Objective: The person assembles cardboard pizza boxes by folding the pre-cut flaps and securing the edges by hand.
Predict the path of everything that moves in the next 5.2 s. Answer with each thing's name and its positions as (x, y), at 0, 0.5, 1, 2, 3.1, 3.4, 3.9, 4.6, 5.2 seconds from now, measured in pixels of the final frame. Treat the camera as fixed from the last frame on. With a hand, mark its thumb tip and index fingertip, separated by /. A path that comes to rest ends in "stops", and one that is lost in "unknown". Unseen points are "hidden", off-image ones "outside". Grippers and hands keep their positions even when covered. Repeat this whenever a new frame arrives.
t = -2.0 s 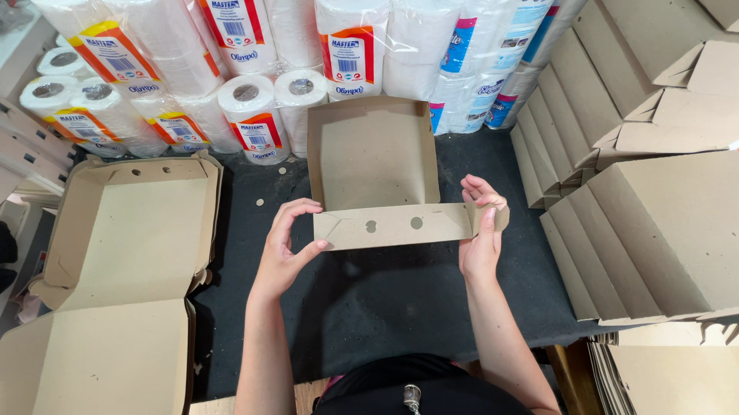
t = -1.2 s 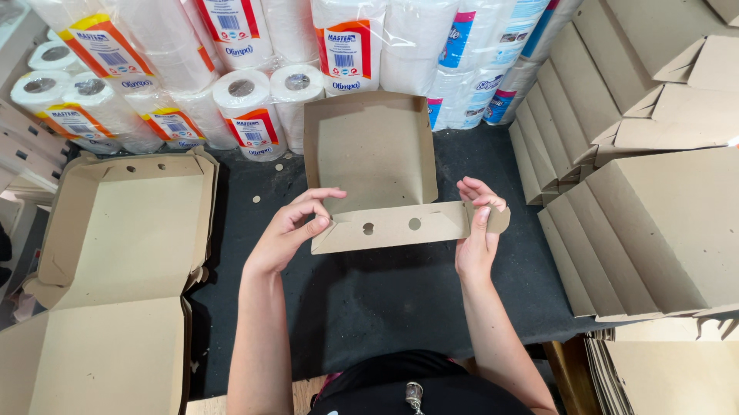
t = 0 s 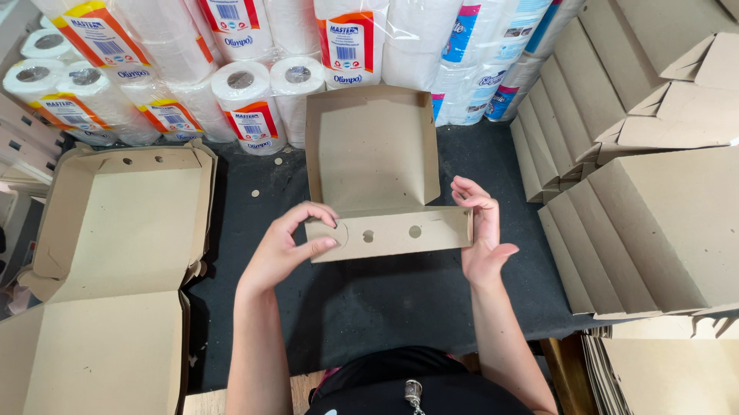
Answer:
brown cardboard pizza box: (376, 190) (379, 215) (417, 171) (406, 188) (413, 190) (412, 194) stops
left hand: (338, 243)/(334, 227) (354, 302)/(358, 282) (351, 277)/(352, 258) (378, 269)/(389, 250) (382, 234)/(371, 232) (378, 236)/(368, 233) (374, 236)/(366, 233) (387, 243)/(383, 239) (384, 243)/(376, 243)
right hand: (523, 254)/(465, 207) (420, 160)/(438, 149) (522, 133)/(517, 136) (479, 182)/(495, 171) (411, 253)/(407, 244) (411, 248)/(408, 244) (405, 250)/(401, 248) (402, 253)/(399, 249) (417, 255)/(410, 250)

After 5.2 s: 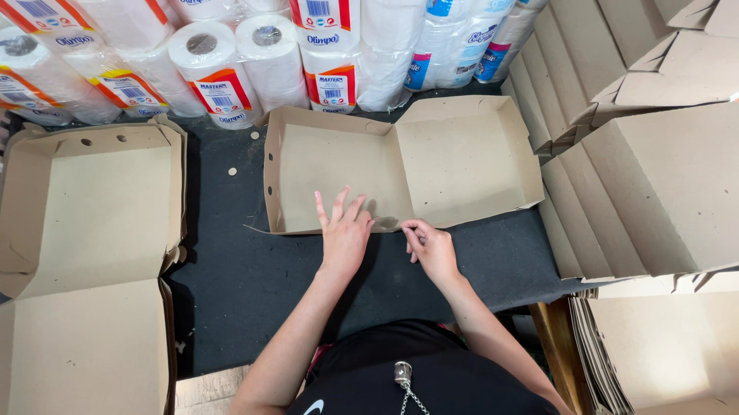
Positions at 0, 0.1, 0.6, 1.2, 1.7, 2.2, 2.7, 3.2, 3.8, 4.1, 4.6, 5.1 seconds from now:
brown cardboard pizza box: (398, 171) (397, 170) (350, 185) (318, 188) (319, 186) (316, 186) (319, 185) (320, 188) (318, 193) (338, 180) (329, 137) (259, 171)
left hand: (373, 222)/(365, 222) (371, 224)/(363, 224) (310, 246)/(304, 249) (376, 235)/(378, 218) (377, 224)/(381, 221) (375, 226)/(381, 225) (421, 228)/(430, 224) (432, 217)/(428, 214) (392, 130)/(382, 132) (375, 65)/(378, 83) outside/(269, 12) (31, 231)/(110, 174)
right hand: (408, 232)/(401, 227) (410, 240)/(403, 230) (436, 240)/(433, 238) (429, 225)/(431, 213) (445, 222)/(444, 215) (435, 227)/(431, 227) (437, 225)/(432, 226) (485, 217)/(464, 228) (501, 218)/(480, 215) (503, 216)/(482, 213) (493, 229)/(471, 234) (343, 315)/(335, 318)

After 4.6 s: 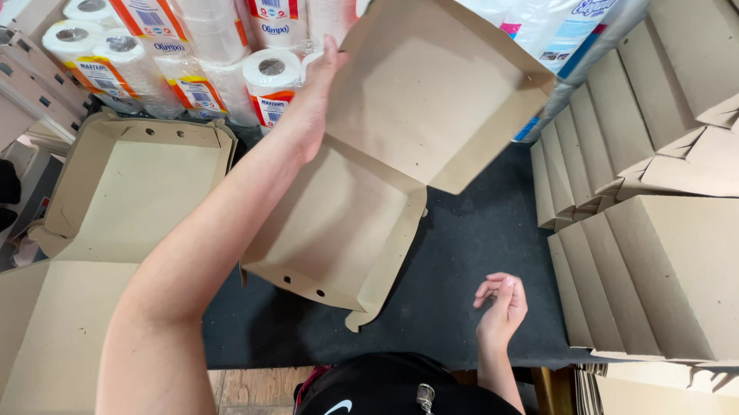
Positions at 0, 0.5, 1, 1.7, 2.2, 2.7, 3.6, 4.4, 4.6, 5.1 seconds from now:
brown cardboard pizza box: (375, 165) (306, 184) (314, 202) (342, 207) (374, 197) (374, 195) (374, 193) (385, 207) stops
left hand: (324, 40)/(344, 53) (115, 198)/(183, 163) (209, 286)/(230, 245) (343, 269)/(348, 268) (381, 257)/(387, 256) (378, 253)/(384, 249) (373, 246)/(379, 241) (258, 251)/(261, 247) (265, 241)/(267, 239) (271, 237)/(273, 236)
right hand: (510, 279)/(487, 280) (354, 334)/(344, 336) (359, 317)/(356, 311) (424, 273)/(421, 271) (453, 266)/(451, 264) (450, 266)/(449, 265) (460, 260)/(456, 258) (376, 273)/(371, 246) (356, 265)/(349, 245) (365, 257)/(351, 253)

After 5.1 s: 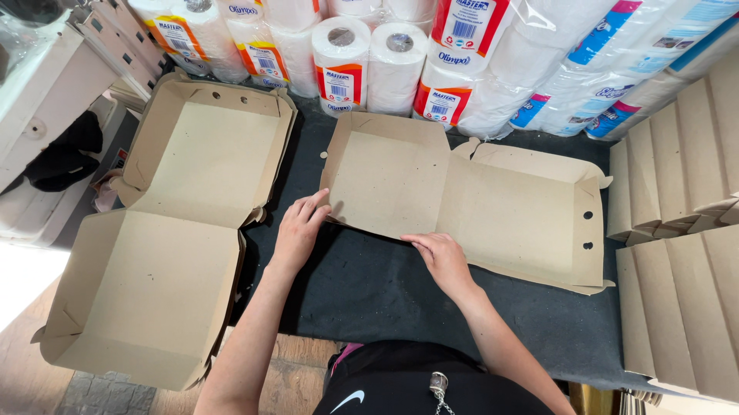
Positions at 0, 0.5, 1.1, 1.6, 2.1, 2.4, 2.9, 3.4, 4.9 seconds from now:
brown cardboard pizza box: (448, 196) (448, 197) (450, 197) (456, 206) (455, 209) (412, 220) (203, 262) (157, 230) (186, 232)
left hand: (325, 213)/(327, 212) (327, 216)/(328, 215) (318, 217)/(323, 220) (310, 198)/(313, 189) (310, 207)/(314, 194) (249, 255)/(252, 240) outside (119, 397)/(97, 397) (259, 301)/(232, 298)
right hand: (417, 245)/(403, 240) (417, 245)/(403, 240) (418, 244)/(406, 239) (429, 272)/(424, 254) (554, 291)/(540, 280) (541, 267)/(543, 253) (359, 209)/(354, 199) (265, 142)/(260, 136) (370, 272)/(352, 275)

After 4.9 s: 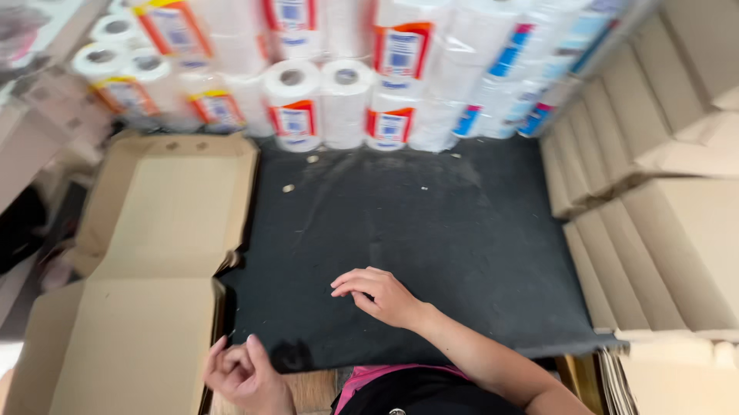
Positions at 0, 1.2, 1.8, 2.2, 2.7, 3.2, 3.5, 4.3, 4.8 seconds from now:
brown cardboard pizza box: (702, 254) outside outside (678, 315) (465, 239) (441, 213) (434, 210) (441, 202) (438, 189)
left hand: (249, 340)/(221, 342) (721, 345)/outside outside (591, 319)/(637, 333) (392, 267)/(355, 199) (416, 254)/(436, 236) (415, 244)/(424, 221) (418, 245)/(421, 222) (399, 241)/(380, 204)
right hand: (353, 290)/(336, 296) outside outside (679, 356)/(716, 330) (523, 266)/(545, 224) (460, 234)/(472, 189) (457, 232)/(457, 184) (507, 231)/(492, 187) (489, 222)/(504, 181)

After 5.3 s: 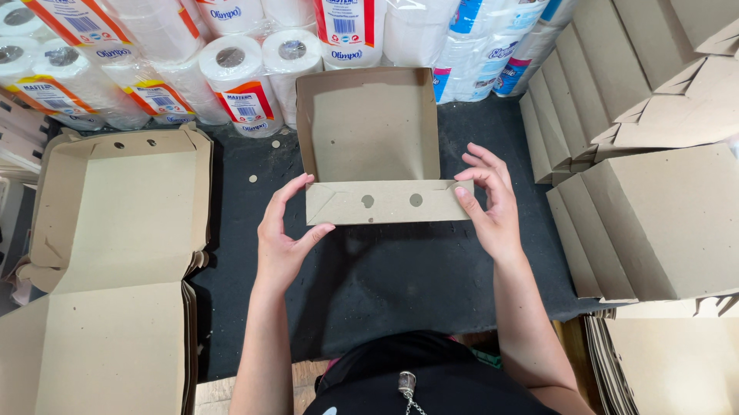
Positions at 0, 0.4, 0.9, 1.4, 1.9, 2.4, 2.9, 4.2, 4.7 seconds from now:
brown cardboard pizza box: (376, 164) (376, 167) (377, 169) (377, 167) (377, 167) (378, 167) (377, 167) (377, 199) (414, 165)
left hand: (336, 226)/(304, 177) (337, 232)/(314, 186) (336, 236)/(307, 186) (337, 234)/(306, 186) (335, 232)/(306, 187) (327, 216)/(318, 190) (325, 203)/(317, 195) (340, 279)/(343, 256) (345, 275)/(345, 269)
right hand: (458, 189)/(457, 178) (446, 195)/(449, 198) (469, 180)/(465, 188) (481, 211)/(481, 180) (501, 198)/(487, 175) (460, 197)/(478, 185) (460, 196)/(477, 187) (441, 142)/(448, 130) (509, 107)/(498, 102)

